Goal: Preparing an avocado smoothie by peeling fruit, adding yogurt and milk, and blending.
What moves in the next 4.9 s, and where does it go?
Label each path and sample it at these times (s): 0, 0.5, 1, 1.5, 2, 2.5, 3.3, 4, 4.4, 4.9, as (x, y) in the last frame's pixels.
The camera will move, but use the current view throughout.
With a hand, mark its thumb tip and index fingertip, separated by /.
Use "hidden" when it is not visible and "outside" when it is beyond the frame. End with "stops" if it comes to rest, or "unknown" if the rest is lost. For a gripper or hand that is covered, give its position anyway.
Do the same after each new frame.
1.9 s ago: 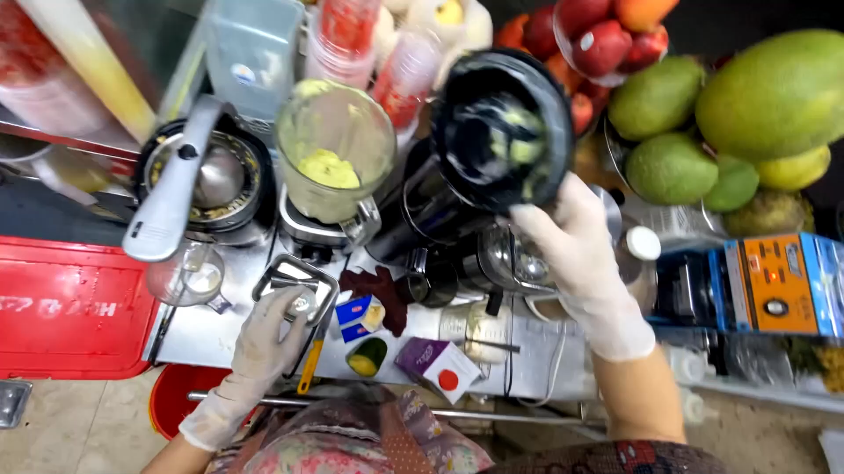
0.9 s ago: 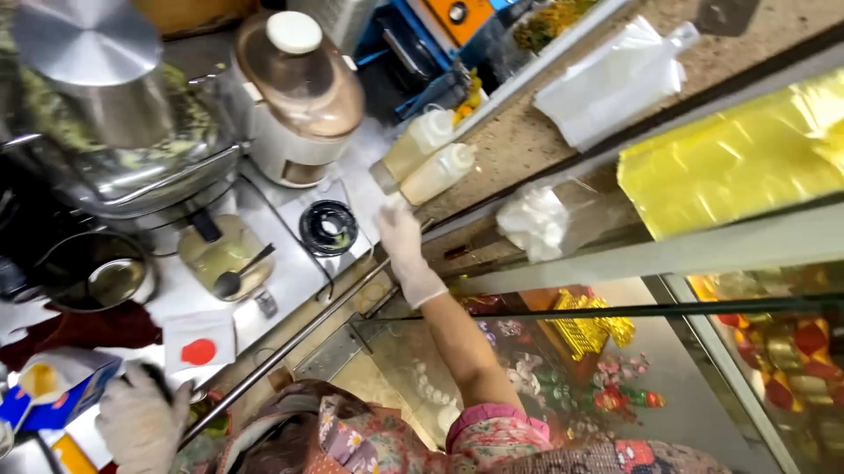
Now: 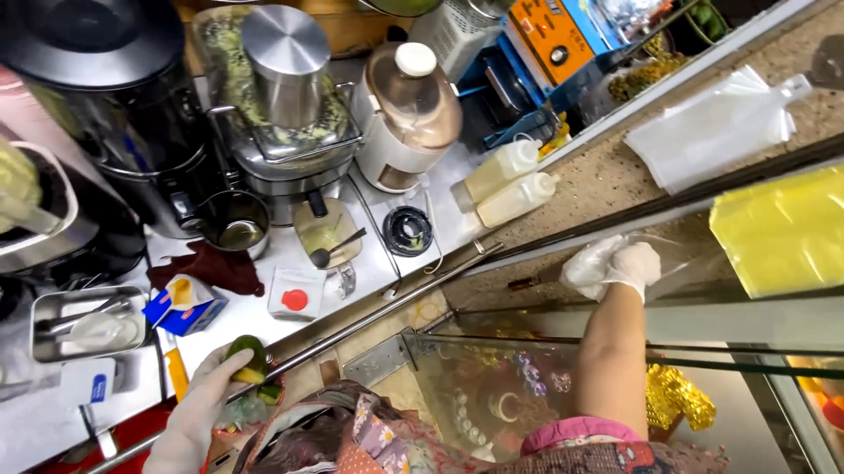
avocado half: (247, 358) (235, 338) (236, 332) (236, 339) (238, 351) stops
thin clear plastic bag: hidden hidden hidden hidden hidden (654, 250) (300, 195) outside outside outside
left hand: (247, 352)/(242, 347) (250, 356)/(214, 317) (239, 362)/(216, 324) (233, 355)/(234, 324) (540, 275)/(561, 240) (659, 232)/(658, 232) (220, 210)/(250, 230) outside outside (176, 438)/(184, 396)
right hand: (623, 247)/(631, 252) (627, 246)/(633, 249) (636, 231)/(639, 236) (617, 236)/(621, 230) (634, 225)/(636, 233) (641, 266)/(640, 268) (389, 234)/(381, 237) outside (177, 451)/(183, 455) outside

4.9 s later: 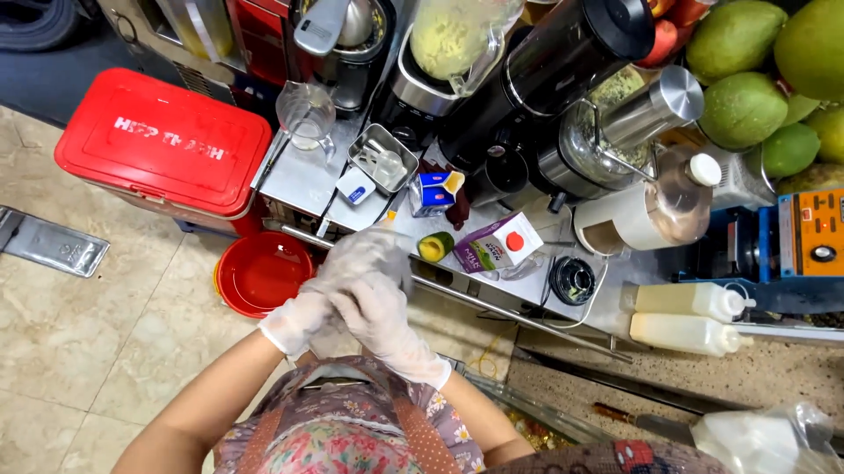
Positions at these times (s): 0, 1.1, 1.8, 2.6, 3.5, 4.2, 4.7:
avocado half: (435, 246) (435, 246) (443, 249) (363, 280) (315, 284) (345, 270) (350, 267)
knife with yellow handle: (393, 211) (382, 235) (466, 348) (372, 275) (367, 295) (353, 292) (361, 278)
left hand: (366, 264)/(378, 246) (292, 204)/(301, 206) (451, 262)/(439, 236) (385, 299)/(381, 275) (298, 257)/(344, 271) (322, 246)/(347, 248) (329, 245)/(360, 262)
right hand: (333, 297)/(343, 289) (367, 237)/(387, 226) (457, 358)/(456, 343) (395, 298)/(382, 261) (370, 296)/(362, 294) (377, 313)/(369, 272) (380, 302)/(373, 266)

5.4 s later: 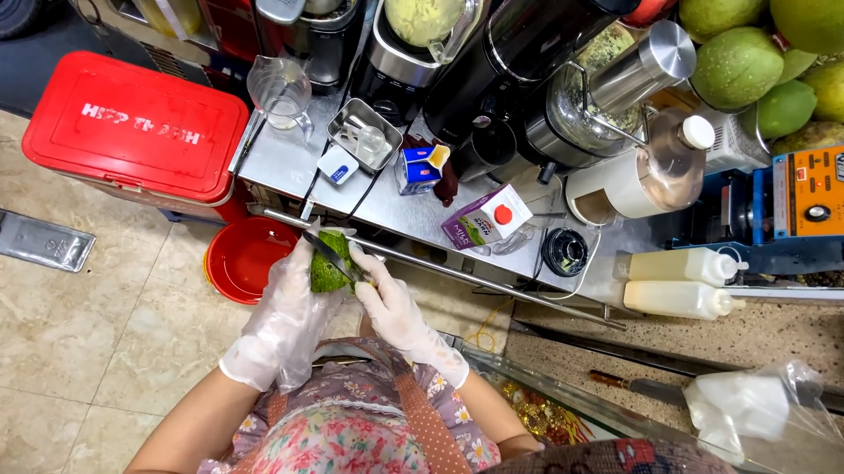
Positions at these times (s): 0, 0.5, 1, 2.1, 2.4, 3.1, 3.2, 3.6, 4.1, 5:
avocado half: (330, 261) (340, 268) (337, 272) (343, 275) (343, 261) (334, 258) (337, 258) (348, 257) stops
knife with yellow handle: (342, 265) (350, 267) (346, 261) (370, 273) (357, 260) (344, 242) (351, 245) (378, 258) (392, 253) (367, 259)
left hand: (346, 281)/(338, 238) (330, 252)/(346, 255) (317, 240)/(342, 239) (330, 257)/(344, 244) (333, 271)/(324, 227) (312, 236)/(321, 219) (320, 233)/(332, 224) (345, 251)/(352, 225) (348, 242)/(376, 222) (369, 278)/(370, 245)
right hand: (359, 290)/(354, 251) (366, 292)/(359, 252) (360, 282)/(352, 261) (377, 268)/(358, 257) (366, 287)/(362, 248) (355, 262)/(347, 252) (365, 263)/(354, 257) (388, 250)/(375, 243) (400, 256)/(388, 255) (382, 281)/(376, 240)

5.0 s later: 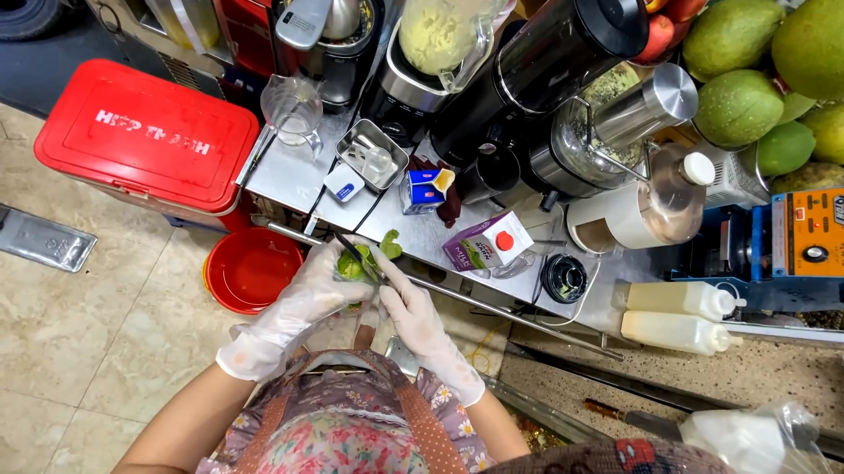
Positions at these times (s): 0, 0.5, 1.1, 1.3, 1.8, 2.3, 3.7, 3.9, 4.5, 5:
avocado half: (355, 263) (356, 276) (361, 276) (359, 276) (367, 279) (353, 275) (273, 269) (294, 273) (345, 249) (356, 248)
knife with yellow handle: (369, 270) (395, 274) (383, 282) (384, 280) (393, 277) (390, 271) hidden hidden (401, 252) (378, 256)
left hand: (370, 290)/(372, 256) (356, 283)/(378, 269) (349, 255)/(369, 250) (346, 255)/(370, 248) (382, 278)/(383, 257) (367, 271)/(360, 249) (255, 244)/(284, 239) (272, 246)/(300, 243) (357, 282)/(364, 232) (379, 274)/(374, 225)
right hand: (383, 293)/(379, 252) (402, 272)/(386, 252) (391, 283)/(379, 258) (395, 279)/(375, 259) (402, 277)/(388, 259) (396, 273)/(380, 254) (346, 296)/(341, 288) (346, 295)/(342, 293) (405, 263)/(393, 230) (387, 284)/(388, 235)

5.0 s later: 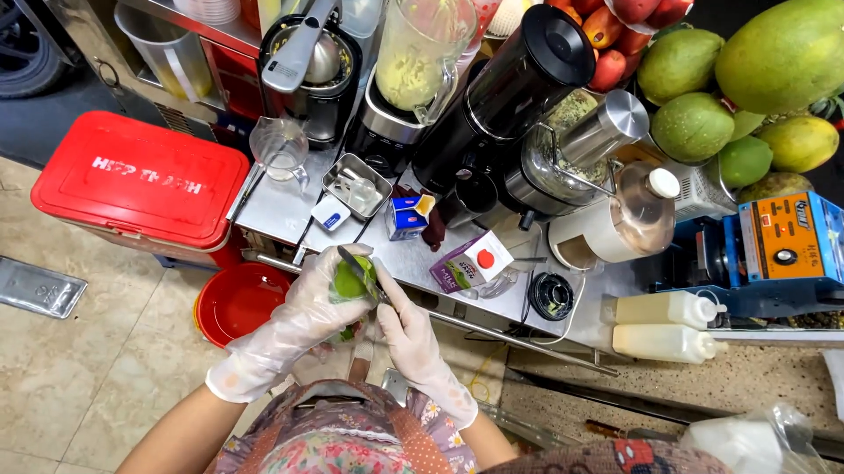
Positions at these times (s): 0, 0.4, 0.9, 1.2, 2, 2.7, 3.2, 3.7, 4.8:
avocado half: (351, 278) (349, 281) (348, 284) (350, 285) (354, 280) (361, 292) (268, 312) (305, 176) hidden
knife with yellow handle: (372, 284) (382, 286) hidden hidden (385, 283) (404, 291) (343, 331) (349, 319) (389, 274)
left hand: (373, 301)/(367, 256) (368, 311)/(369, 271) (361, 313)/(365, 268) (365, 315)/(367, 270) (358, 309)/(369, 267) (363, 290)/(380, 285) (254, 287)/(269, 290) (282, 146)/(303, 147) (357, 238)/(326, 216)
right hand: (381, 311)/(380, 264) (393, 299)/(380, 274) (383, 303)/(371, 272) (382, 303)/(370, 271) (394, 292)/(378, 268) (412, 287)/(393, 273) (352, 345)/(348, 328) (362, 338)/(360, 305) (388, 272)/(389, 254)

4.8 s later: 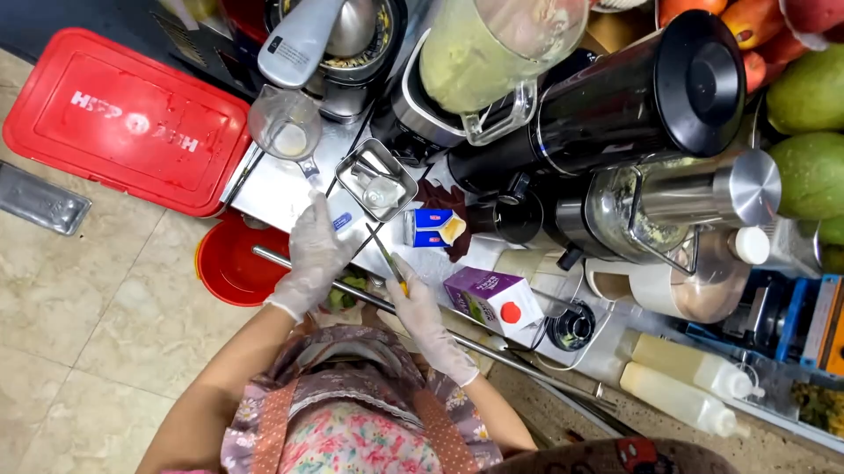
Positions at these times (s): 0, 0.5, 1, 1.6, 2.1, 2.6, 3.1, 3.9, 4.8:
knife with yellow handle: (393, 266) (393, 289) (392, 306) stops
small white yogurt cup with blue label: (340, 220) (342, 264) (384, 272) (382, 277) (398, 283) (407, 290) (420, 297) (449, 275) (453, 284)
left hand: (359, 240)/(327, 204) (354, 276)/(359, 235) (406, 285)/(394, 215) (405, 277)/(394, 210) (407, 285)/(403, 212) (416, 287)/(418, 234) (411, 305)/(429, 258) (447, 298)/(460, 239) (457, 299)/(455, 231)
right hand: (389, 281)/(396, 255) (368, 293)/(363, 258) (383, 304)/(391, 276) (394, 290)/(390, 283) (397, 303)/(400, 290) (407, 295)/(413, 291) (439, 309)/(442, 293) (501, 280)/(498, 249) (435, 311)/(451, 289)

